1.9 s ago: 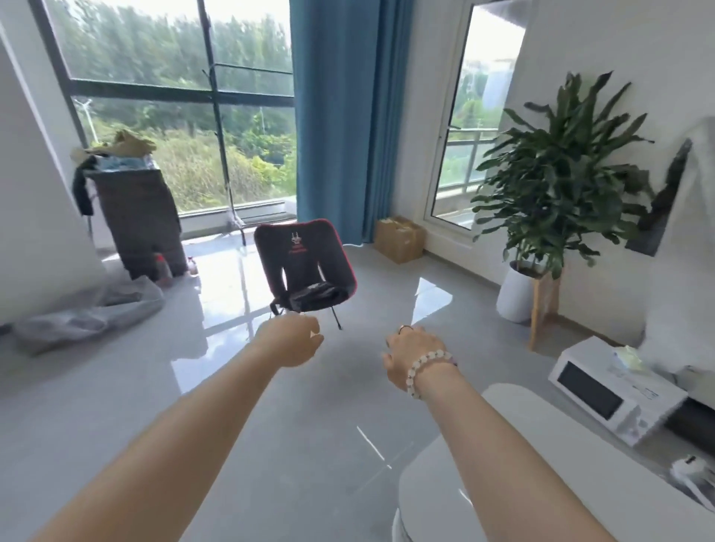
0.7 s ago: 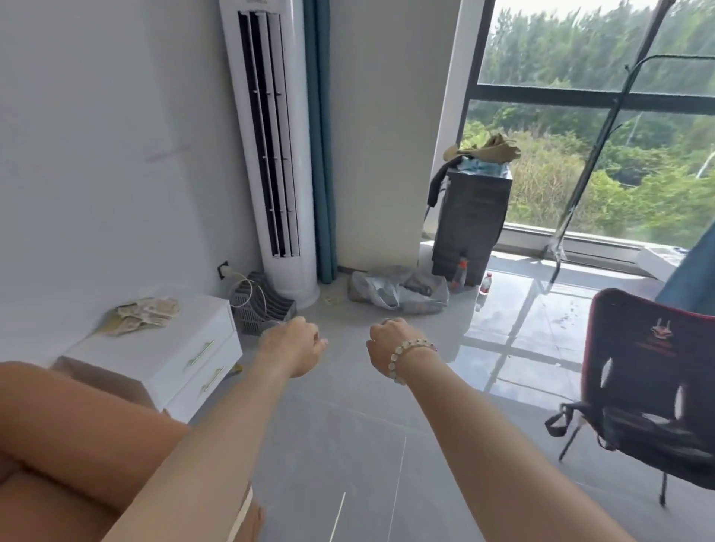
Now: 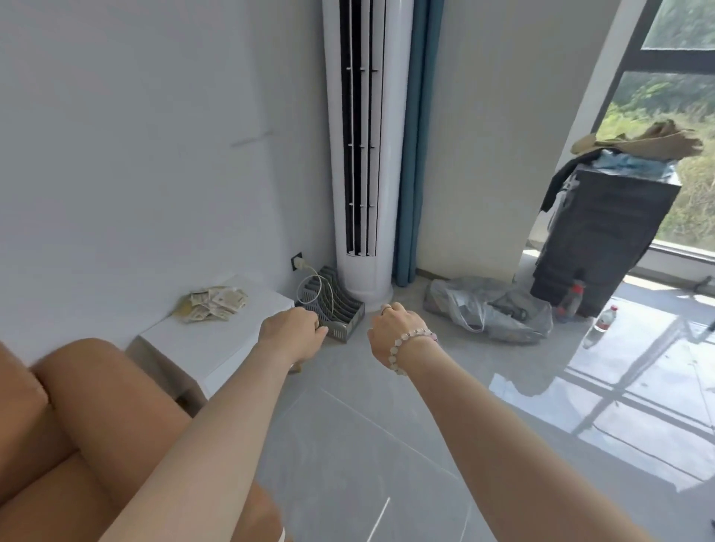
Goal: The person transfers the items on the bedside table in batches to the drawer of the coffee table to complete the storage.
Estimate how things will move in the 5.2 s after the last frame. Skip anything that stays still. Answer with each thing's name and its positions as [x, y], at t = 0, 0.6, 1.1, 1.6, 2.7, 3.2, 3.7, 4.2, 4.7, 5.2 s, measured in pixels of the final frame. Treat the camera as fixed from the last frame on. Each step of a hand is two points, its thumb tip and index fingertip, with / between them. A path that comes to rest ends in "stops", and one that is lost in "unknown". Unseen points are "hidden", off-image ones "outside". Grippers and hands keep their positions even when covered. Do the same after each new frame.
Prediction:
bunch of white and yellow packets: hidden hidden hidden hidden [185, 297] [191, 302] [200, 300] [201, 303] [193, 294] [187, 248]
bunch of white printed packets: hidden hidden hidden [229, 300] [229, 300] [231, 303] [238, 302] [246, 300] [240, 287] [224, 248]
left hand: [324, 321]/[315, 325] [291, 251]/[284, 262] [251, 199]/[246, 203] [182, 228]/[172, 229] [207, 296]/[182, 301] [208, 296]/[177, 309] [206, 297]/[186, 308] [202, 305]/[195, 311] [190, 293]/[193, 301] [186, 247]/[185, 254]
right hand: [370, 323]/[375, 317] [330, 242]/[333, 239] [283, 197]/[283, 197] [219, 221]/[220, 220] [228, 298]/[250, 291] [223, 303]/[246, 296] [230, 304]/[247, 299] [238, 300]/[253, 298] [231, 285]/[245, 285] [214, 243]/[226, 249]

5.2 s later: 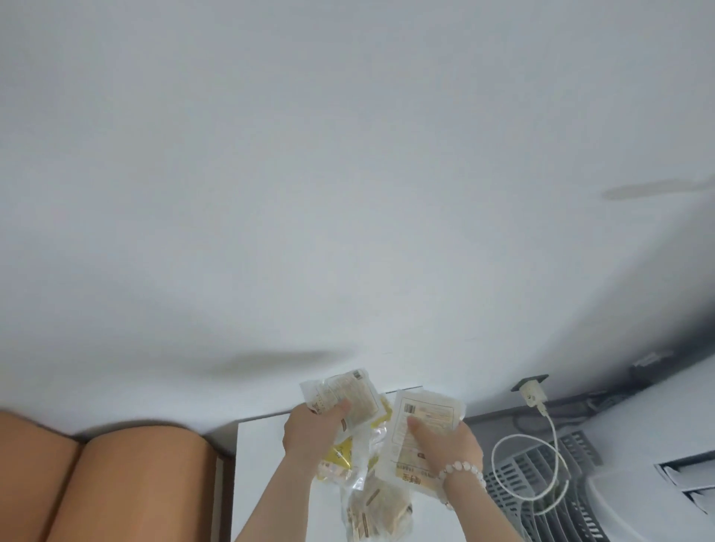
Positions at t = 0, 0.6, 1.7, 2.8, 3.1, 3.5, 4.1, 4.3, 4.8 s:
bunch of white and yellow packets: [344, 416] [532, 420] hidden hidden hidden hidden hidden hidden hidden
bunch of white printed packets: [422, 440] [624, 485] hidden hidden hidden hidden hidden hidden hidden
left hand: [349, 398]/[338, 412] [548, 415]/[531, 412] unknown
right hand: [409, 414]/[426, 426] [612, 439]/[614, 457] unknown

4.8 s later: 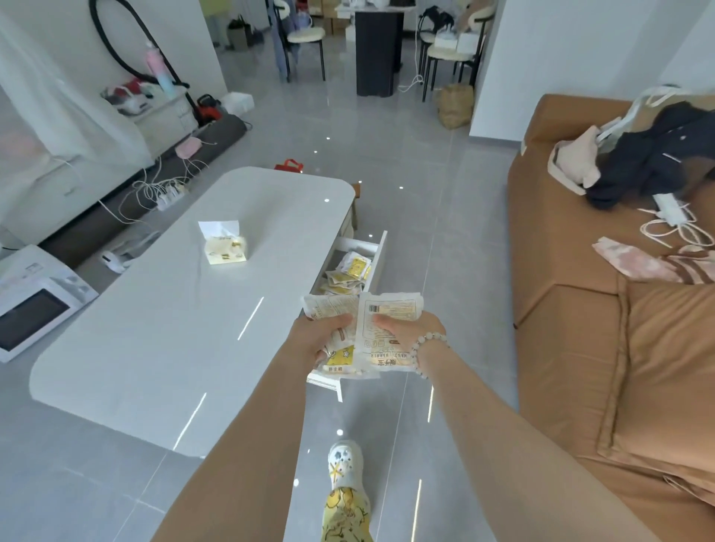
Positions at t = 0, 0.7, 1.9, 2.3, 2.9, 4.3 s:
bunch of white and yellow packets: [336, 331] [330, 251] [319, 333] [314, 335] [314, 332] hidden
bunch of white printed packets: [391, 331] [375, 228] [341, 300] [336, 312] [338, 313] hidden
left hand: [351, 321]/[346, 316] [335, 239]/[328, 247] [319, 327]/[316, 339] [313, 327]/[306, 339] [309, 334]/[294, 347] [96, 208]/[86, 222]
right hand: [371, 312]/[384, 319] [367, 215]/[376, 220] [329, 299]/[342, 296] [325, 312]/[341, 302] [332, 313]/[343, 296] [122, 180]/[120, 184]

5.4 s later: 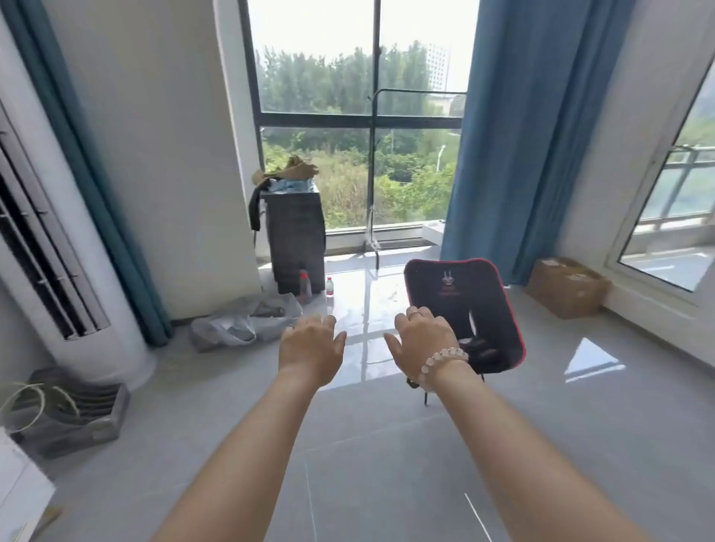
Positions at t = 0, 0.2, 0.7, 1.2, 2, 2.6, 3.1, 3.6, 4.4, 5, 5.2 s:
left hand: [343, 327]/[332, 317] [262, 332]/[251, 326] [137, 310]/[125, 315] outside outside outside outside outside outside outside outside
right hand: [385, 326]/[397, 316] [294, 325]/[305, 316] [166, 295]/[174, 292] [35, 345]/[43, 340] outside outside outside outside outside outside outside

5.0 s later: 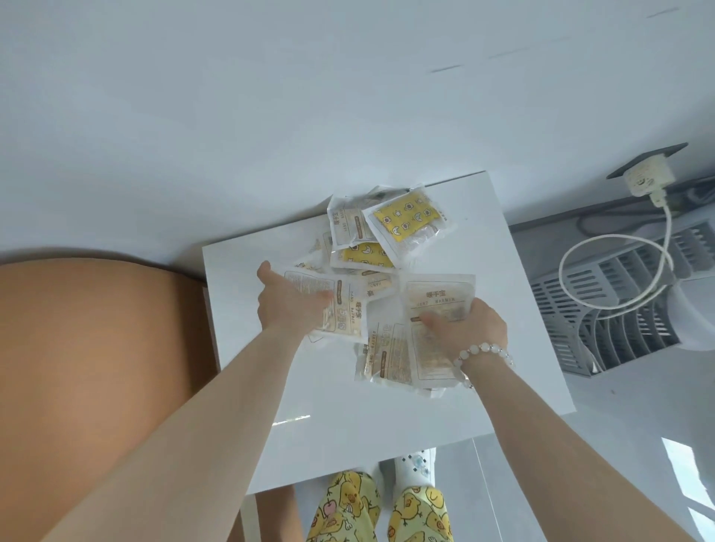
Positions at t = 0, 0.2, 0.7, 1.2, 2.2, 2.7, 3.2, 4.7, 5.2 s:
bunch of clear beige packets: [331, 304] [336, 318] [324, 256] outside hidden hidden hidden hidden hidden
bunch of white printed packets: [439, 326] [449, 317] [485, 269] hidden hidden hidden hidden hidden hidden
left hand: [327, 287]/[263, 261] [331, 299]/[259, 272] [334, 249]/[313, 237] unknown
right hand: [422, 309]/[447, 319] [431, 298]/[459, 313] [462, 233]/[497, 252] unknown

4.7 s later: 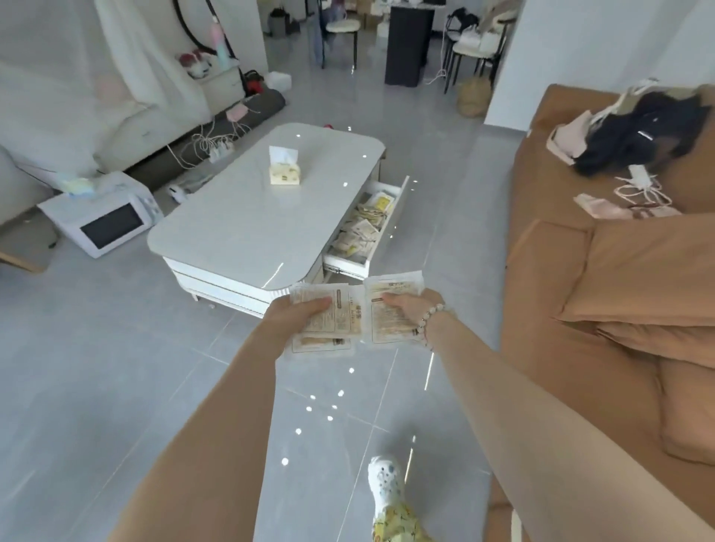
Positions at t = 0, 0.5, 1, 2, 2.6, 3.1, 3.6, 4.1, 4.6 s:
bunch of clear beige packets: [325, 317] [383, 229] [392, 200] [392, 140] [392, 135] [381, 180] [366, 207] [362, 222] [363, 222]
bunch of white printed packets: [394, 308] [435, 231] [436, 206] [423, 146] [417, 135] [401, 170] [379, 195] [378, 215] [378, 217]
left hand: [331, 301]/[326, 304] [392, 215]/[385, 220] [401, 188]/[395, 193] [397, 132]/[394, 137] [394, 128]/[390, 133] [381, 172]/[377, 181] [366, 202]/[364, 208] [361, 215]/[354, 224] [361, 215]/[344, 225]
right hand: [378, 296]/[388, 299] [425, 217]/[433, 225] [427, 192]/[433, 201] [416, 134]/[422, 146] [411, 126]/[415, 136] [396, 163]/[401, 170] [376, 192]/[378, 194] [374, 211]/[379, 213] [376, 212]/[383, 209]

